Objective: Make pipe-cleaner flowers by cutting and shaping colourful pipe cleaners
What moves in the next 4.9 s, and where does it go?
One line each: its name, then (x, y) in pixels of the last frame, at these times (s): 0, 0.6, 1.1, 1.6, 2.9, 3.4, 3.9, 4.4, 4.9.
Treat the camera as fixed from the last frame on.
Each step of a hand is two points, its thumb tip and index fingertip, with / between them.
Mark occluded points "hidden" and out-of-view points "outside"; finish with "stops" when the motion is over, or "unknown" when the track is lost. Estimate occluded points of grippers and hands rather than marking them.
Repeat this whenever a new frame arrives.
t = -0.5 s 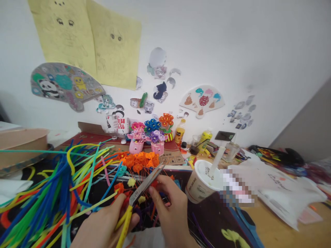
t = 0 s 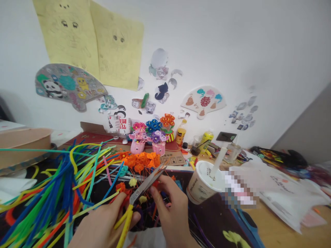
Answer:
orange pipe-cleaner flower: (155, 183) (156, 183) (153, 188) (155, 192) (158, 189) (158, 189) (154, 190) (151, 195) (152, 196)
left hand: (131, 212)/(130, 213) (132, 211)/(133, 209) (130, 210)/(131, 208) (133, 215)/(130, 220) (130, 216)/(130, 214) (129, 215)/(130, 217) (132, 218)/(133, 205) (133, 216)/(133, 208) (135, 216)/(132, 218)
right hand: (153, 187)/(150, 182) (155, 188)/(151, 180) (157, 183)/(153, 183) (158, 182)/(155, 183) (162, 180)/(161, 184) (162, 179)/(160, 183) (158, 182)/(156, 187) (154, 186)/(154, 190) (155, 185)/(152, 191)

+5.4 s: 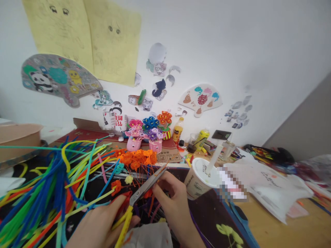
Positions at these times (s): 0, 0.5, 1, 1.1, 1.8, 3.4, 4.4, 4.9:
right hand: (152, 183)/(150, 191) (149, 185)/(147, 191) (150, 185)/(149, 191) (151, 185)/(149, 190) (150, 187)/(148, 193) (150, 185)/(149, 193) (151, 190)/(150, 197) (152, 186)/(149, 187)

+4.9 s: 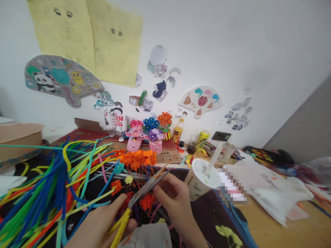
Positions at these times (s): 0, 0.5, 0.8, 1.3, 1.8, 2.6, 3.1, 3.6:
left hand: (135, 216)/(135, 213) (135, 223)/(135, 212) (134, 220)/(134, 215) (133, 224)/(133, 212) unknown
right hand: (152, 186)/(149, 187) (152, 190)/(150, 193) (153, 188)/(151, 193) (154, 187)/(151, 192) (154, 186)/(152, 191) (154, 186)/(152, 190) (155, 187)/(152, 191) (155, 185)/(156, 189)

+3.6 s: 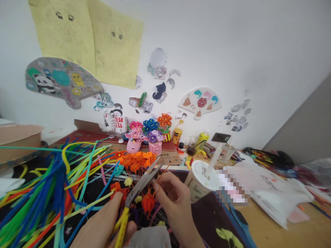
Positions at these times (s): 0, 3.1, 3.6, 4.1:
yellow-handled scissors: (128, 203) hidden hidden (133, 208)
orange pipe-cleaner flower: (148, 200) (149, 210) (149, 211) (147, 207)

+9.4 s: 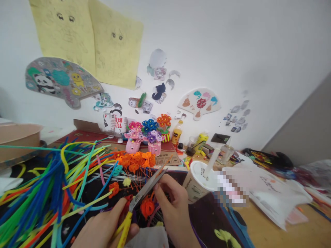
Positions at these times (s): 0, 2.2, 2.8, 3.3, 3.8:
yellow-handled scissors: (131, 207) (130, 206) (131, 210) (130, 215) (129, 207)
orange pipe-cleaner flower: (148, 206) (143, 203) (140, 193) (140, 219) (141, 206)
left hand: (134, 221)/(135, 216) (129, 225)/(130, 213) (131, 226)/(131, 225) (135, 232)/(133, 240) (129, 224)/(132, 210)
right hand: (154, 182)/(150, 194) (153, 186)/(151, 196) (153, 189)/(150, 200) (153, 196)/(151, 204) (155, 187)/(153, 202)

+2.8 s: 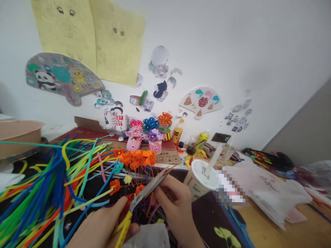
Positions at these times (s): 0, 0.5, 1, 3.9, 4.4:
yellow-handled scissors: (132, 207) (130, 212) (130, 204) hidden (128, 199)
orange pipe-cleaner flower: (141, 191) (141, 216) (142, 203) stops
left hand: (132, 222)/(131, 222) (136, 229)/(133, 237) (130, 221)/(133, 207) unknown
right hand: (154, 187)/(151, 197) (154, 194)/(152, 202) (156, 185)/(154, 200) (151, 188)/(148, 205) (153, 188)/(150, 205)

